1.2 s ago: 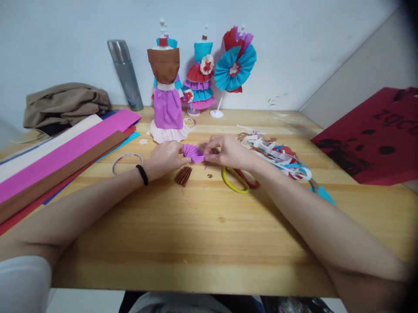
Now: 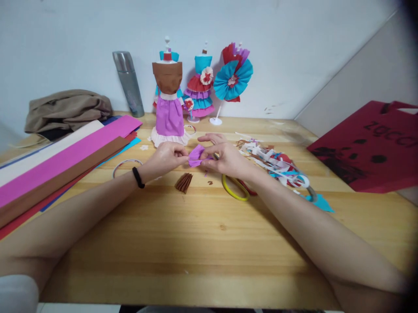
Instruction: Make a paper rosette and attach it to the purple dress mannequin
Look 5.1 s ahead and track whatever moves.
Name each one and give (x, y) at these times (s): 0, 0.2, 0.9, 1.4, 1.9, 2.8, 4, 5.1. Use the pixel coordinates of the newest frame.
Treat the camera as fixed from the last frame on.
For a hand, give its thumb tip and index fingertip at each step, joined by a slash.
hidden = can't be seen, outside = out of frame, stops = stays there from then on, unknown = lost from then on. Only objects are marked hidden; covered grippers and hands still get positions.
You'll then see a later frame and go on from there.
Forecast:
pleated purple paper: (195, 156) (197, 155) (198, 157) (197, 159) (192, 157) (193, 158) (191, 159) (189, 165)
left hand: (193, 159)/(187, 163) (193, 160)/(190, 164) (194, 159)/(190, 164) (193, 159)/(190, 162) (199, 166)/(198, 152) (199, 162)/(196, 158) (189, 161)/(190, 159) (184, 165)/(187, 164)
right hand: (201, 163)/(200, 165) (204, 162)/(203, 164) (205, 162)/(204, 165) (204, 160)/(205, 164) (202, 159)/(201, 164) (200, 160)/(197, 163) (196, 162)/(197, 165) (200, 167)/(192, 164)

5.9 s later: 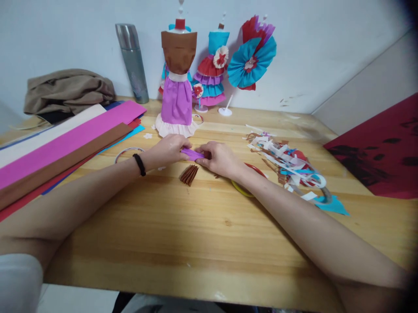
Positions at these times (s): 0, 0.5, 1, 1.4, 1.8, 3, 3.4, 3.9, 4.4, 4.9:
pleated purple paper: (193, 154) (196, 155) (195, 156) (194, 155) (194, 156) (198, 150) (199, 148) (199, 149) stops
right hand: (198, 160)/(193, 156) (196, 157)/(196, 159) (199, 158)/(197, 159) (199, 158)/(197, 158) (200, 157)/(197, 159) (205, 154)/(200, 152) (202, 153)/(199, 152) stops

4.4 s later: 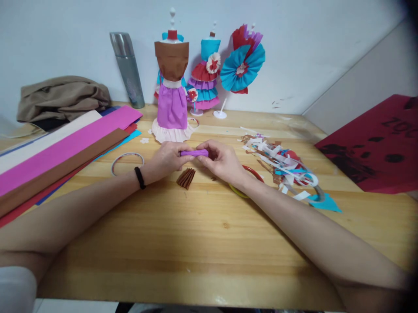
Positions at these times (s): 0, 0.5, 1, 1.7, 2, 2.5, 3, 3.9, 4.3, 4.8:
thin purple paper scrap: hidden hidden hidden hidden hidden (213, 153) (210, 161) (234, 133) (236, 136) (239, 139)
left hand: (194, 157)/(196, 157) (195, 158)/(194, 162) (196, 162)/(201, 157) (191, 155)/(188, 161) (184, 148)/(184, 154) (187, 151)/(187, 154) (186, 152)/(186, 156) (189, 149)/(186, 155) (186, 151)/(188, 154) (190, 156)/(191, 158)
right hand: (199, 157)/(195, 154) (199, 160)/(197, 158) (202, 161)/(202, 161) (200, 157)/(200, 157) (204, 142)/(206, 152) (217, 146)/(211, 147) (216, 154)/(211, 158) (236, 134)/(231, 133) (219, 151)/(211, 137) (196, 159)/(197, 156)

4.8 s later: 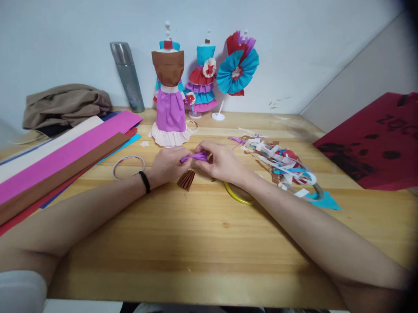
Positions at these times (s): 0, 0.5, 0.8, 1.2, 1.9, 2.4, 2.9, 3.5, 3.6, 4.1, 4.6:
pleated purple paper: (194, 157) (195, 159) (195, 159) (195, 159) (196, 155) (196, 152) (189, 148) (184, 144) (182, 143) (185, 146) (185, 146)
scissors with yellow and red handles: (233, 187) (233, 187) (233, 187) (233, 187) (233, 187) (233, 174) (217, 163) (239, 140) (224, 149) (213, 158) (213, 159)
left hand: (189, 158)/(190, 160) (194, 162)/(197, 157) (193, 161)/(195, 159) (191, 161)/(191, 163) (190, 155)/(193, 157) (189, 153)/(193, 156) (187, 153)/(190, 156) (183, 151)/(186, 155) (183, 150)/(187, 155) (186, 154)/(189, 155) (186, 154)/(189, 157)
right hand: (195, 161)/(196, 158) (201, 161)/(200, 161) (200, 162)/(201, 162) (199, 162)/(199, 163) (230, 172)/(233, 171) (229, 171)/(230, 169) (219, 169)/(216, 165) (213, 164)/(217, 143) (203, 170)/(209, 149) (193, 171)/(205, 159) (195, 174)/(205, 162)

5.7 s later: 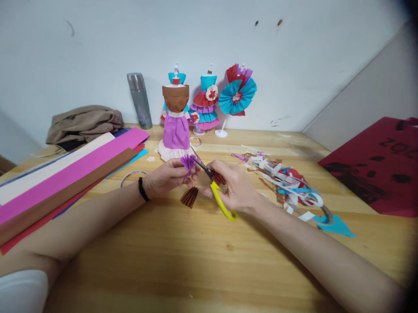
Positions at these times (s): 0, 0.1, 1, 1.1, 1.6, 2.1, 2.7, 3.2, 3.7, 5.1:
pleated purple paper: (188, 164) (188, 163) (187, 160) (187, 159) (188, 159) (188, 160) (188, 160) (189, 159) (196, 158) (206, 171)
scissors with yellow and red handles: (214, 183) (214, 182) (218, 179) (216, 181) (214, 183) (212, 182) (212, 182) (212, 182) (231, 167) (233, 170)
left hand: (190, 170)/(192, 172) (189, 169)/(194, 167) (188, 166)/(195, 163) (188, 166)/(193, 164) (189, 166)/(191, 166) (189, 166)/(191, 166) (190, 166)/(192, 166) (190, 166)/(191, 166) (196, 163)/(195, 168) (208, 173)/(208, 177)
right hand: (200, 190)/(212, 181) (200, 190)/(212, 181) (202, 185)/(213, 178) (201, 186)/(212, 180) (198, 190)/(209, 183) (197, 187)/(210, 183) (198, 188)/(211, 183) (197, 186)/(213, 183) (207, 172)/(214, 162) (211, 174)/(216, 167)

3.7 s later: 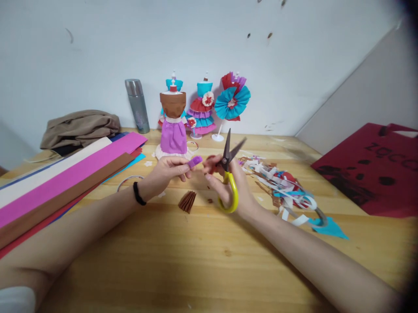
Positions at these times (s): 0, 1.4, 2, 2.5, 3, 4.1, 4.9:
pleated purple paper: (193, 163) (203, 176) (200, 186) (202, 187) (202, 189) (204, 186) (201, 181)
scissors with yellow and red handles: (228, 171) (229, 175) (224, 179) stops
left hand: (193, 168)/(192, 173) (205, 178)/(206, 182) (205, 182)/(198, 199) (208, 186)/(198, 203) (207, 185)/(199, 201) (216, 188)/(209, 201) (201, 184)/(197, 191)
right hand: (205, 176)/(211, 166) (208, 179)/(213, 171) (206, 187)/(209, 179) (206, 187)/(209, 179) (207, 187)/(209, 179) (206, 186)/(209, 180) (206, 184)/(209, 177)

